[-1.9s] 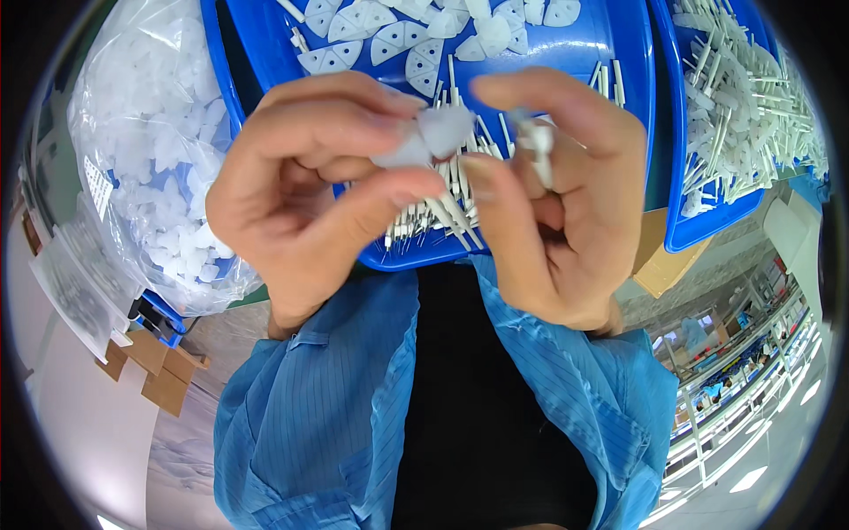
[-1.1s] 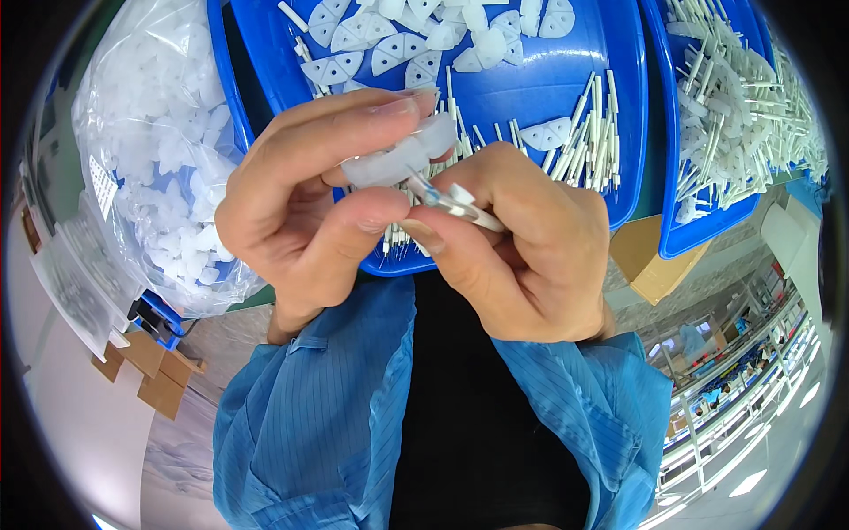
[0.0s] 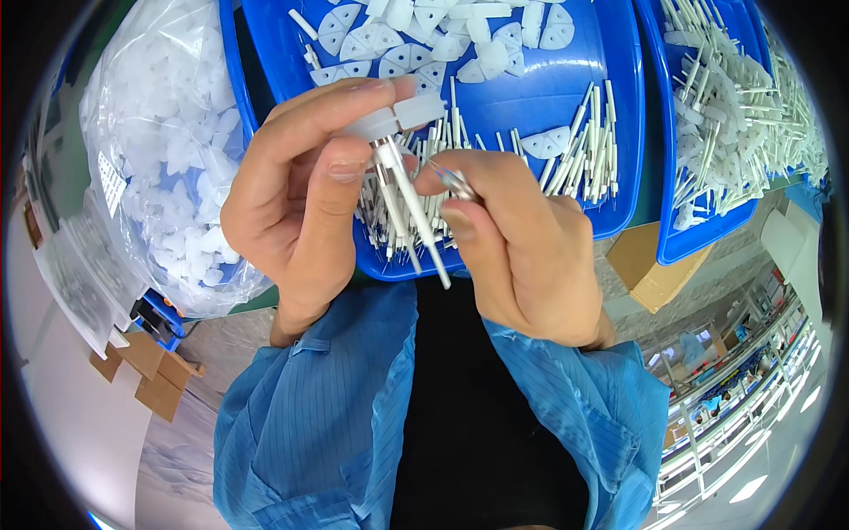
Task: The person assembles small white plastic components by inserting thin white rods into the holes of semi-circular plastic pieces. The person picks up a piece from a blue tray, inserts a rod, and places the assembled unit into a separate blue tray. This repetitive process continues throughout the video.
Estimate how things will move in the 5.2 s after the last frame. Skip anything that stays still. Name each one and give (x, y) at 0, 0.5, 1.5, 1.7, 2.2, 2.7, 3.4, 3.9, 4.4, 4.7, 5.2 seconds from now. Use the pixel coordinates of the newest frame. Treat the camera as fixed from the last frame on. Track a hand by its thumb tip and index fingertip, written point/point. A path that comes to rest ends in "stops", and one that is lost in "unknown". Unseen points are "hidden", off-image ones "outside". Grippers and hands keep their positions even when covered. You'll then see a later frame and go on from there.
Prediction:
white semicircular plastic piece with two rods: (395, 118) (397, 122) (407, 179) (419, 181) (446, 192) (462, 197) hidden hidden hidden hidden hidden
thin white rod: (459, 185) (453, 159) (448, 187) (447, 191) (485, 194) hidden hidden hidden hidden hidden hidden
white semicircular plastic piece: (491, 58) (491, 58) (491, 58) (491, 58) (491, 58) (491, 58) (491, 58) (491, 58) (535, 107) (554, 121) (512, 147)
thin white rod: hidden hidden hidden hidden hidden hidden hidden (577, 103) (647, 124) (622, 145) (589, 167)
left hand: (349, 148)/(361, 94) (344, 155)/(352, 100) (412, 238)/(366, 153) (428, 256)/(376, 161) (468, 225)/(430, 152) (456, 226)/(415, 179) (404, 113)/(418, 75) (408, 116)/(429, 74) (498, 105)/(518, 67) (510, 137)/(532, 92) (466, 169)/(476, 115)
right hand: (443, 208)/(435, 166) (446, 175)/(446, 158) (433, 220)/(433, 200) (422, 213)/(441, 179) (463, 210)/(465, 166) (478, 227)/(449, 146) (640, 168)/(623, 133) (577, 116)/(567, 87) (651, 119)/(607, 89) (577, 128)/(584, 80) (527, 167)/(544, 122)

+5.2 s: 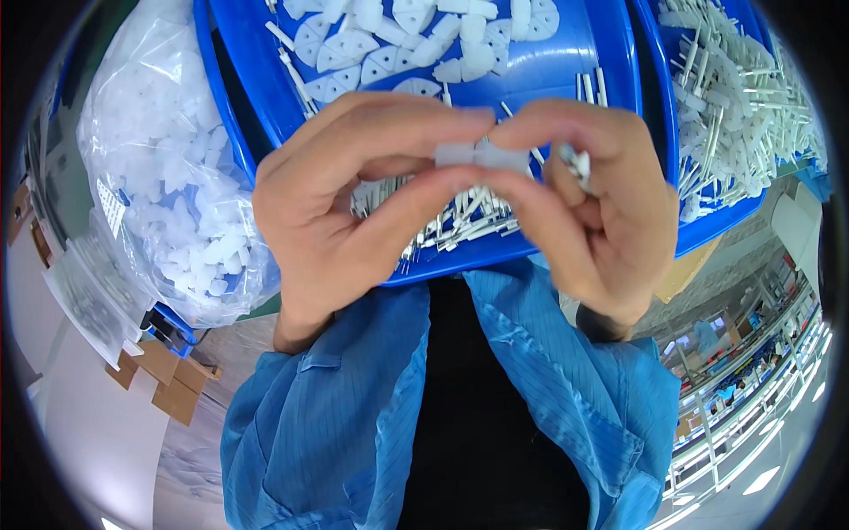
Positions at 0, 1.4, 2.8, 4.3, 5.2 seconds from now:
white semicircular plastic piece: (480, 156) (430, 232) (445, 176) (488, 191) (429, 157)
thin white rod: (577, 166) (483, 240) hidden (470, 269) (456, 234)
thin white rod: hidden hidden hidden (609, 146) (500, 184)
left hand: (449, 175)/(452, 119) (443, 220)/(363, 224) (451, 226)/(454, 222) (437, 253)/(393, 160) (406, 192)/(394, 118)
right hand: (512, 169)/(526, 121) (479, 247)/(478, 218) (478, 223)/(472, 165) (578, 158)/(597, 139) (474, 181)/(477, 178)

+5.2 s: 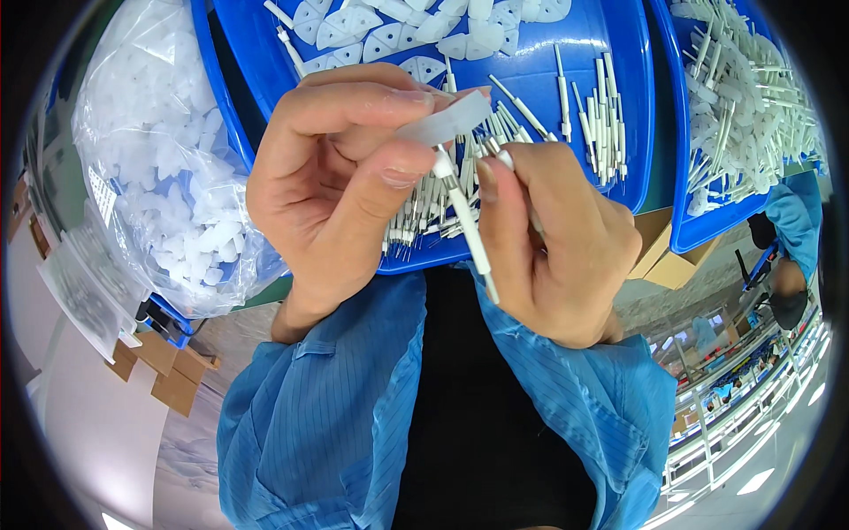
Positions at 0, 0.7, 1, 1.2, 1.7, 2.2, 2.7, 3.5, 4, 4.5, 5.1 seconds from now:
white semicircular plastic piece: (446, 121) (453, 155) (486, 219) (462, 197) (505, 185) (434, 124) (415, 117) (429, 126) (442, 138) (428, 115) (412, 145)
thin white rod: (464, 219) (434, 236) (432, 237) (430, 237) (426, 239) (421, 240) (401, 239) (422, 219) (431, 223) (417, 221) hidden
thin white rod: (511, 167) (483, 176) (520, 172) (541, 170) (503, 194) (445, 231) (422, 229) (434, 212) (447, 216) (430, 215) (451, 218)
thin white rod: hidden hidden hidden hidden hidden (588, 135) (493, 163) (505, 189) (528, 207) (492, 196) (463, 158)
left hand: (412, 170)/(399, 95) (460, 252)/(404, 148) (449, 319)/(410, 182) (460, 265)/(422, 162) (469, 225)/(454, 210) (391, 157)/(386, 97) (359, 162)/(371, 85) (388, 172)/(382, 94) (397, 196)/(391, 115) (355, 156)/(366, 92) (410, 232)/(365, 126)
right hand: (484, 164)/(486, 160) (468, 185)/(474, 159) (455, 246)/(471, 205) (472, 205)/(482, 169) (520, 178)/(502, 181) (561, 145)/(583, 126) (494, 171)/(489, 137) (497, 182)/(494, 190) (493, 179)/(491, 190) (475, 186)/(476, 184) (453, 174)/(458, 159)

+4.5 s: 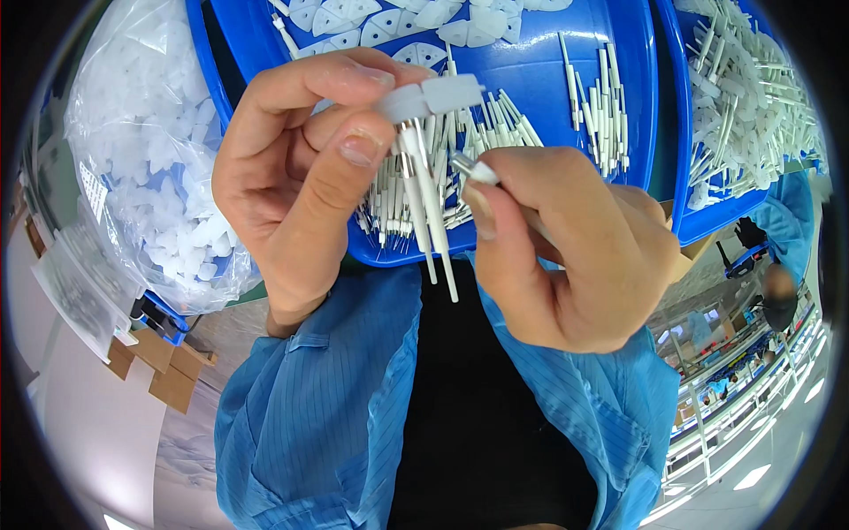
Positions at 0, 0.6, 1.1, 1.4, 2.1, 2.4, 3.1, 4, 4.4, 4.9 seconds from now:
white semicircular plastic piece: (428, 98) (412, 129) (412, 168) (444, 188) (455, 212) (807, 203) hidden hidden hidden hidden
thin white rod: (431, 205) (454, 208) (430, 250) hidden hidden hidden hidden hidden hidden hidden
thin white rod: (497, 185) (466, 144) (440, 180) hidden hidden hidden hidden hidden hidden hidden
white semicircular plastic piece: (419, 54) (419, 54) (419, 54) (419, 54) (419, 54) (419, 54) (410, 66) (392, 93) (442, 100) (459, 128)
thin white rod: hidden hidden hidden hidden hidden hidden (550, 79) (482, 173) (494, 193) (523, 209)
left hand: (349, 142)/(362, 75) (410, 223)/(361, 110) (410, 266)/(351, 170) (462, 254)/(397, 131) (459, 233)/(438, 183) (442, 155)/(370, 33) (397, 78)/(405, 53) (375, 112)/(330, 38) (396, 142)/(375, 78) (419, 142)/(404, 107)
right hand: (479, 174)/(481, 171) (455, 161)/(461, 145) (421, 192)/(447, 155) (460, 186)/(464, 152) (554, 222)/(502, 132) (817, 246)/(815, 186) (553, 103)/(561, 87) (494, 173)/(480, 143) (454, 176)/(460, 167) (495, 183)/(491, 187)

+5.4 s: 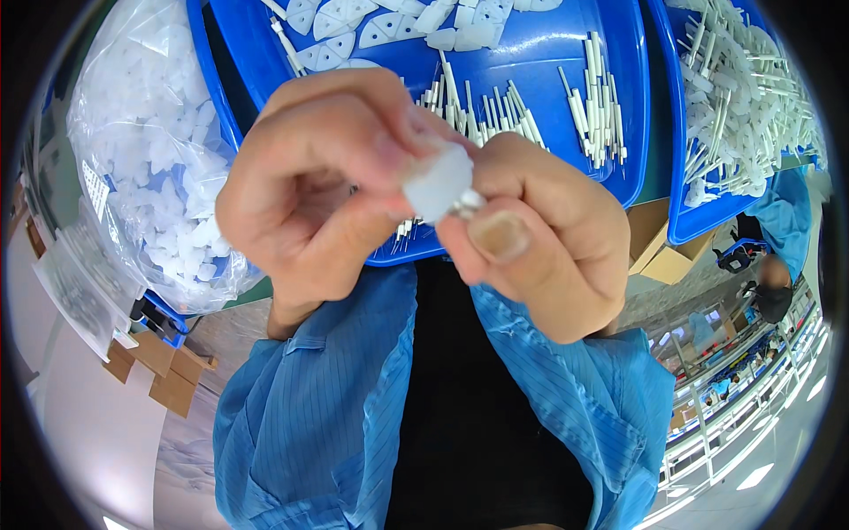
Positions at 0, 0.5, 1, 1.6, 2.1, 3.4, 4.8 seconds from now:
white semicircular plastic piece: (438, 182) (463, 271) (445, 181) (468, 179) (369, 149) (418, 119) (436, 190)
thin white rod: (471, 201) (499, 290) (553, 188) (495, 208) (410, 239) (423, 215) hidden
left hand: (438, 206)/(368, 163) (432, 311)/(396, 257) (457, 254)/(415, 173) (480, 225)/(449, 233) (360, 229)/(319, 164) (360, 182)/(364, 90) (428, 234)/(387, 174)
right hand: (481, 201)/(465, 211) (453, 275)/(458, 242) (456, 218)/(475, 170) (485, 184)/(478, 199) (514, 128)/(491, 95) (455, 166)/(448, 160) (455, 193)/(459, 159)

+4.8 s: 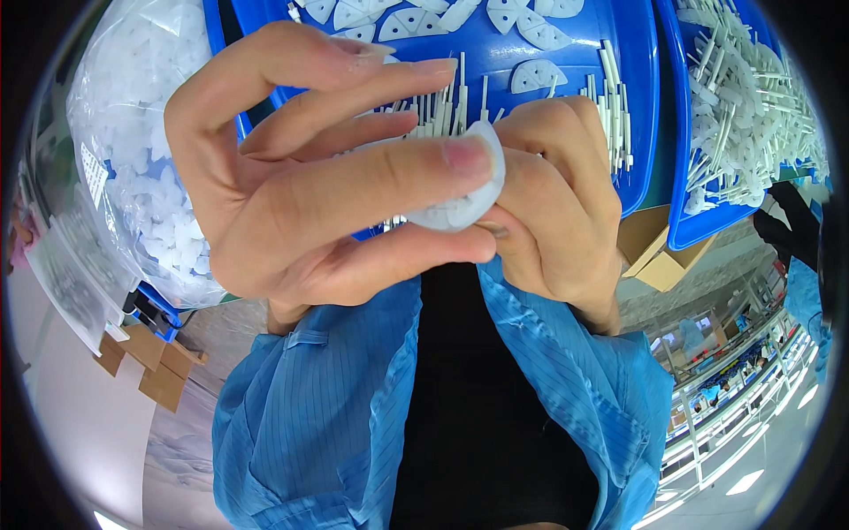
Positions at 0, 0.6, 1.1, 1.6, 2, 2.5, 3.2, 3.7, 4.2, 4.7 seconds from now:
white semicircular plastic piece: (467, 185) (486, 180) (381, 164) (391, 66) (415, 79) (413, 144) (535, 104) (490, 158) (482, 181) (505, 165)
thin white rod: hidden hidden (408, 265) (342, 179) (415, 198) (465, 192) (519, 186) hidden hidden hidden
thin white rod: hidden (524, 206) (425, 260) (364, 180) (437, 186) (441, 231) (543, 194) hidden hidden hidden
thin white rod: hidden hidden hidden (513, 112) (467, 124) (456, 149) (585, 127) (544, 167) hidden hidden
left hand: (447, 230)/(417, 165) (465, 234)/(433, 201) (312, 259)/(291, 147) (289, 94)/(322, 31) (347, 136)/(340, 67) (413, 201)/(353, 105) (85, 313)/(56, 247) (442, 243)/(273, 29) (480, 219)/(432, 130) (468, 172)/(467, 176)
right hand: (471, 191)/(479, 157) (485, 209)/(482, 178) (426, 107)/(462, 89) (495, 134)/(511, 90) (461, 146)/(463, 110) (451, 173)/(449, 138) (561, 146)/(554, 115) (523, 188)/(522, 133) (504, 198)/(498, 134) (513, 169)/(482, 126)

